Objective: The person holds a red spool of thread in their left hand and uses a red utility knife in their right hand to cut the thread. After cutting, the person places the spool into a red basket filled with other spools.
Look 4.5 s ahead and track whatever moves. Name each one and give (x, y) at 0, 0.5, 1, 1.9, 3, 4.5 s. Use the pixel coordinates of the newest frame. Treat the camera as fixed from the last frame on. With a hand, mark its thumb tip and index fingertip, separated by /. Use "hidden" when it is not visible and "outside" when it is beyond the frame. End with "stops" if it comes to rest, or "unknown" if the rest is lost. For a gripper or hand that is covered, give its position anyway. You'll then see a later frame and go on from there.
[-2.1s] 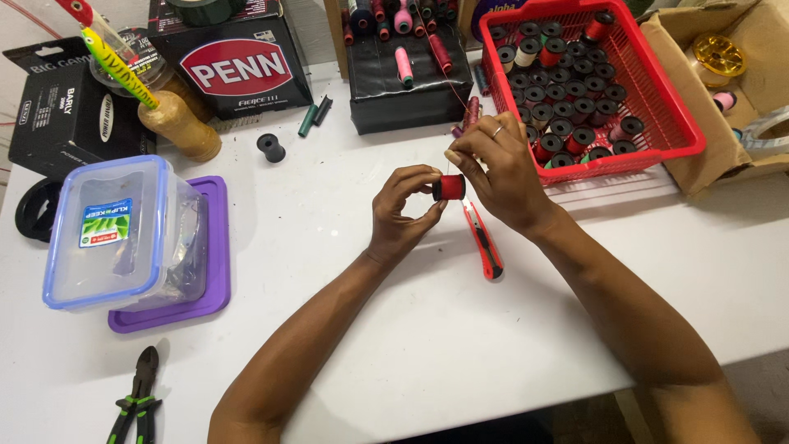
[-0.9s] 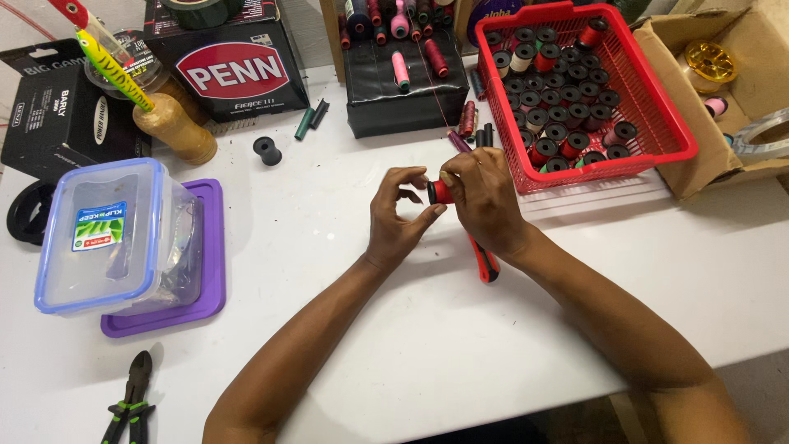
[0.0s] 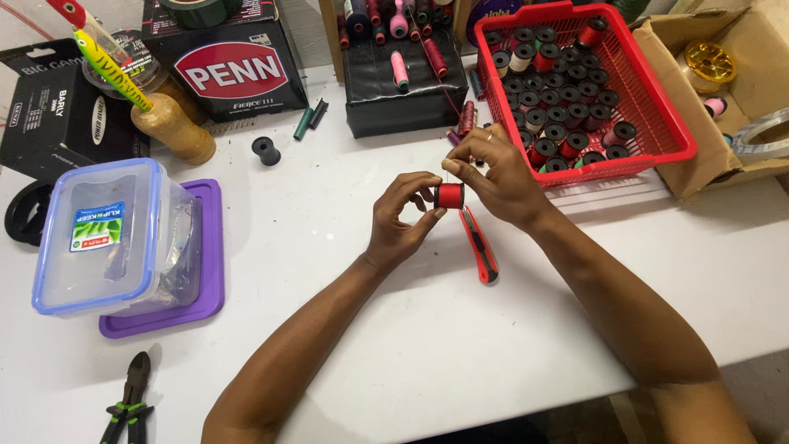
black spool of red thread: (450, 195) (441, 188) (433, 179) (442, 193) (426, 186) (428, 170)
left hand: (446, 206)/(439, 182) (438, 200)/(428, 175) (433, 194)/(417, 169) (443, 203)/(430, 178) (429, 193)/(423, 165) (430, 182)/(419, 158)
right hand: (446, 163)/(446, 165) (438, 181)/(434, 181) (438, 208)/(438, 206) (439, 145)/(447, 146) (440, 178)/(441, 181) (435, 183)/(436, 189)

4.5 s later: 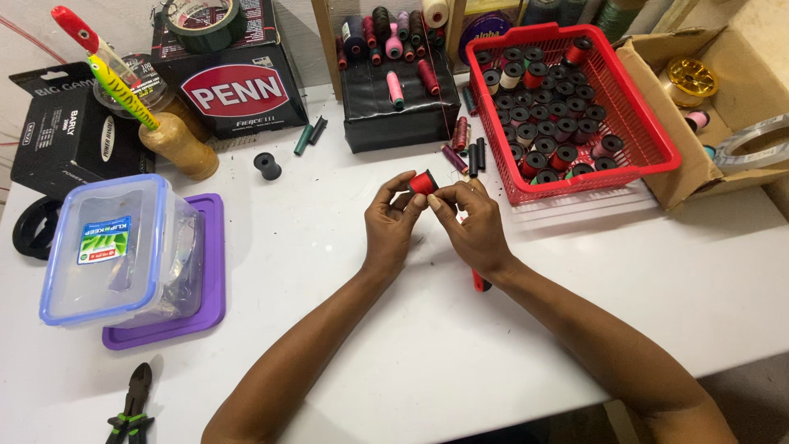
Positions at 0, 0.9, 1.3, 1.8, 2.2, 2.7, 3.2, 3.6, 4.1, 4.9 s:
black spool of red thread: (423, 184) (434, 202) (437, 201) (440, 199) (443, 198) (442, 199) (420, 181) (422, 184) (416, 179) (434, 194)
left hand: (425, 195)/(414, 172) (429, 201)/(430, 183) (430, 209)/(427, 188) (439, 213)/(433, 183) (435, 212)/(429, 183) (435, 213)/(429, 185) (414, 193)/(405, 170) (416, 195)/(405, 173) (413, 191)/(401, 170) (430, 208)/(420, 179)
right hand: (430, 197)/(431, 202) (444, 205)/(447, 198) (443, 195)/(459, 196) (438, 194)/(444, 190) (444, 178)/(448, 171) (437, 170)/(442, 162) (427, 210)/(428, 209) (427, 230)/(424, 227) (428, 244)/(431, 247) (422, 162)/(426, 165)

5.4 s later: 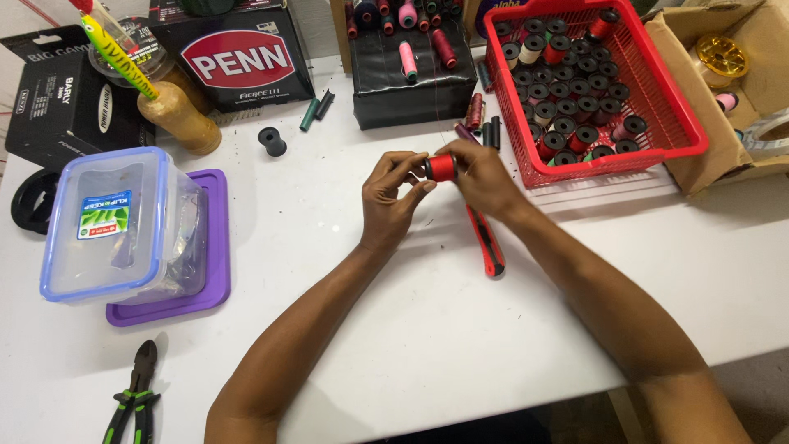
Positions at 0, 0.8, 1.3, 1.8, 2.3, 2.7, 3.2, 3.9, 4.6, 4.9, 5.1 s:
left hand: (436, 182)/(425, 152) (437, 184)/(426, 155) (441, 188)/(431, 157) (443, 192)/(438, 165) (442, 188)/(433, 159) (429, 177)/(419, 148) (433, 181)/(422, 152) (440, 189)/(432, 158) (444, 192)/(436, 161) (437, 183)/(427, 156) (436, 184)/(425, 158)
right hand: (436, 168)/(432, 161) (441, 196)/(442, 197) (445, 168)/(449, 170) (438, 109)/(446, 111) (436, 139)/(441, 142) (426, 186)/(432, 188) (437, 213)/(437, 213) (450, 168)/(454, 169) (435, 134)/(441, 136) (434, 178)/(440, 180) (430, 183)/(436, 187)

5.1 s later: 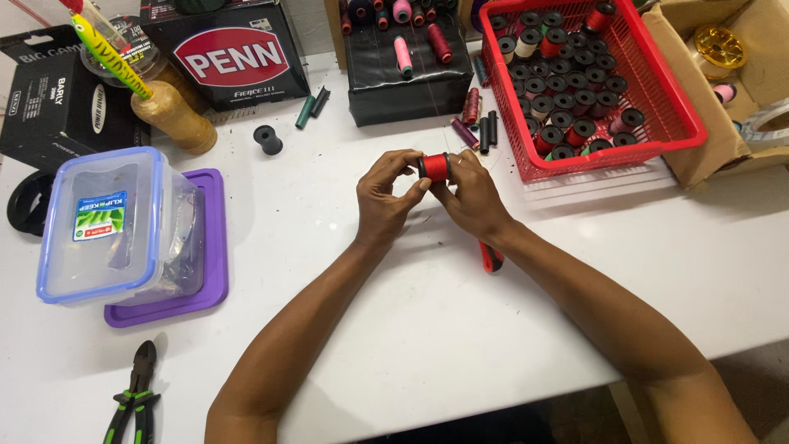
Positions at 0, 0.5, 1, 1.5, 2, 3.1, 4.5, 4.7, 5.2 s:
left hand: (433, 180)/(421, 154) (428, 175)/(417, 150) (434, 180)/(422, 154) (437, 183)/(428, 157) (431, 179)/(422, 153) (433, 178)/(421, 152) (428, 178)/(413, 141) (430, 178)/(412, 139) (429, 169)/(422, 148)
right hand: (428, 180)/(433, 183) (434, 223)/(434, 221) (444, 179)/(450, 181) (426, 123)/(436, 127) (423, 155)/(428, 158) (438, 204)/(441, 205) (429, 143)/(428, 153) (431, 147)/(433, 154) (440, 148)/(435, 156)

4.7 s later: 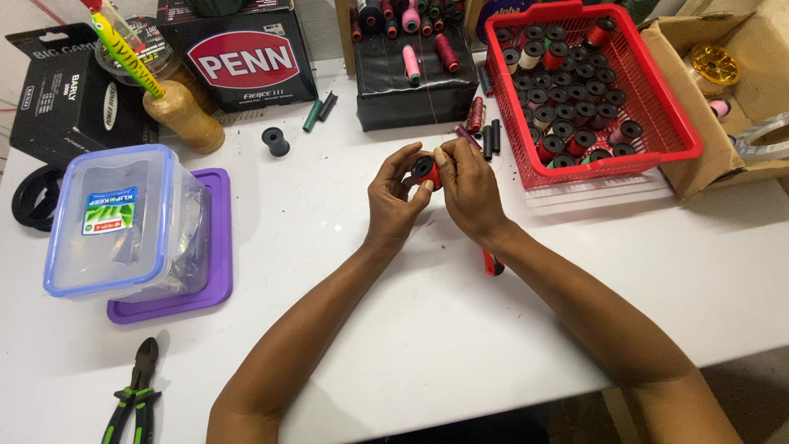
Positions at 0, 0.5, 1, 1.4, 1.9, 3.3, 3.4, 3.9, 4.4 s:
black spool of red thread: (428, 173) (427, 169) (420, 169) (411, 170) (410, 168) (410, 167) (410, 168) (398, 162) (398, 163)
red utility knife: (491, 260) (491, 260) (491, 260) (481, 234) (482, 226) (445, 230) (445, 231) (446, 241) (444, 243)
left hand: (436, 182)/(419, 143) (435, 173)/(428, 153) (424, 169)/(423, 160) (426, 172)/(408, 154) (424, 170)/(407, 157) (422, 167)/(407, 154) (423, 167)/(407, 154) (408, 161)/(397, 150) (408, 165)/(395, 150)
right hand: (438, 152)/(440, 159) (447, 153)/(441, 161) (451, 149)/(439, 147) (467, 221)/(475, 192) (466, 213)/(469, 197) (429, 173)/(444, 195) (430, 174)/(444, 198) (430, 189)/(443, 201) (415, 202)/(432, 195)

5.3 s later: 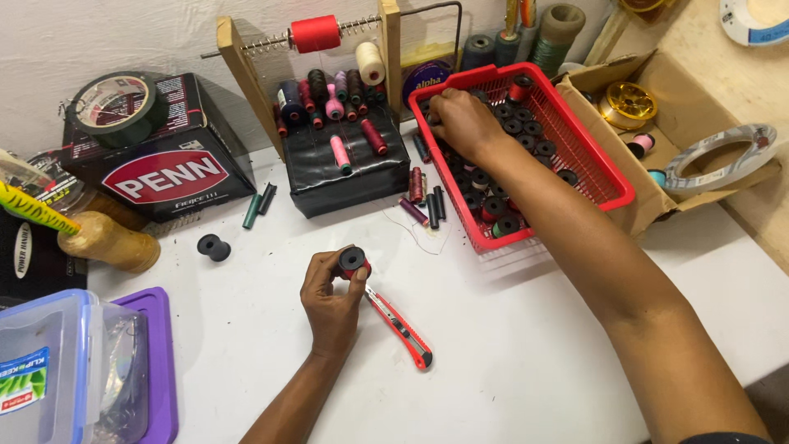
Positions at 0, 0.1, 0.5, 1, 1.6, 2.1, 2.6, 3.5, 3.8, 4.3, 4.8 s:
black spool of red thread: (354, 263) (352, 264) (354, 261) (357, 262) (357, 263) (360, 262) (359, 263) (360, 262) (358, 262) (424, 204) (464, 130)
left hand: (366, 266)/(353, 248) (367, 267)/(352, 249) (367, 265)/(354, 247) (367, 267)/(360, 254) (368, 268)/(362, 253) (369, 267)/(364, 253) (369, 267)/(363, 252) (371, 267)/(363, 252) (374, 267)/(358, 247) (431, 205)/(421, 184) (457, 159)/(405, 109)
right hand: (433, 132)/(435, 119) (431, 133)/(433, 121) (436, 140)/(441, 127) (460, 126)/(457, 111) (445, 96)/(459, 96) (440, 112)/(452, 106) (477, 89)/(483, 95) (471, 121)/(471, 108) (461, 131)/(463, 119) (423, 205)/(427, 183) (459, 133)/(472, 126)

